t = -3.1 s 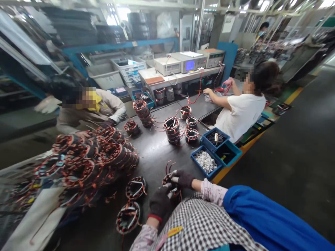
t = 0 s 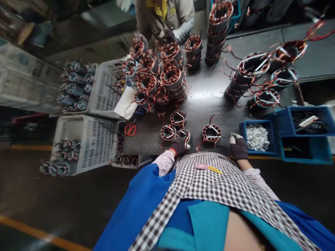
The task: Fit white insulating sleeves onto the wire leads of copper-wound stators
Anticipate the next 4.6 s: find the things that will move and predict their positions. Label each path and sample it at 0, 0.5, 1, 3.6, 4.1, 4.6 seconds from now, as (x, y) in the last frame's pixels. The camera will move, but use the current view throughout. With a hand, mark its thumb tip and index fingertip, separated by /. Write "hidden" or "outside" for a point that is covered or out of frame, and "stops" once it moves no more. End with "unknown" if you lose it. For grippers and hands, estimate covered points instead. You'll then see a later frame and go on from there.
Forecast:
copper-wound stator with white sleeves: (182, 136) (169, 130) stops
left hand: (188, 146)/(188, 136) (194, 138)/(193, 129) (212, 141)/(210, 135) (203, 141)/(202, 138) (194, 143)/(196, 141) (207, 139)/(206, 133)
right hand: (231, 136)/(229, 134) (215, 129)/(214, 129) unknown

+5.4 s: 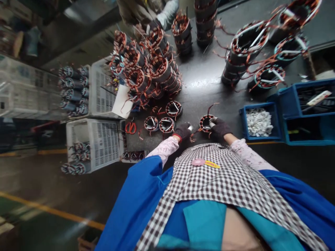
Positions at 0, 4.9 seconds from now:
copper-wound stator with long red lead: (208, 124) (164, 117)
tall stack of sleeved stators: (243, 52) (205, 122)
left hand: (193, 128)/(193, 128) (199, 114)/(203, 104)
right hand: (210, 125)/(208, 123) (224, 133)/(221, 136)

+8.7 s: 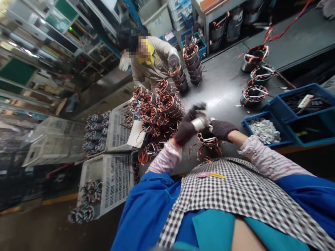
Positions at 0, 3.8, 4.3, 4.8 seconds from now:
tall stack of sleeved stators: (208, 139) (213, 137) (214, 140) (215, 143)
left hand: (209, 118)/(208, 111) (208, 133)/(206, 131) unknown
right hand: (208, 130)/(208, 125) (311, 111)/(314, 115) (259, 118)/(260, 109) unknown

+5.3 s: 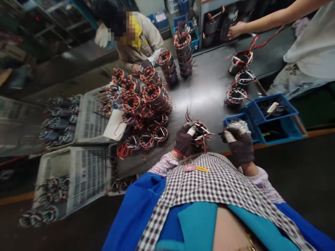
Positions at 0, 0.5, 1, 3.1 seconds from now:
bunch of thin black sleeves: (222, 135) (219, 136) (218, 136) (213, 135)
right hand: (222, 131)/(224, 130) (220, 130)/(224, 130) (221, 129)/(225, 129) (217, 138)/(216, 136)

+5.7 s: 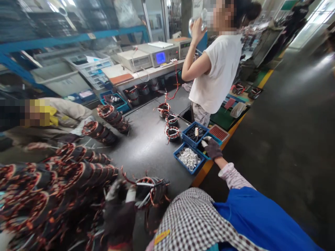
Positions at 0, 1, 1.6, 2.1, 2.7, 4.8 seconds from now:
bunch of thin black sleeves: hidden (167, 181) (165, 184) (165, 183) (164, 182) (161, 187)
right hand: (200, 142)/(198, 141) (166, 175)/(167, 171) (163, 181)/(168, 178) (166, 181)/(166, 180) (164, 181)/(164, 182) (164, 159)/(165, 161)

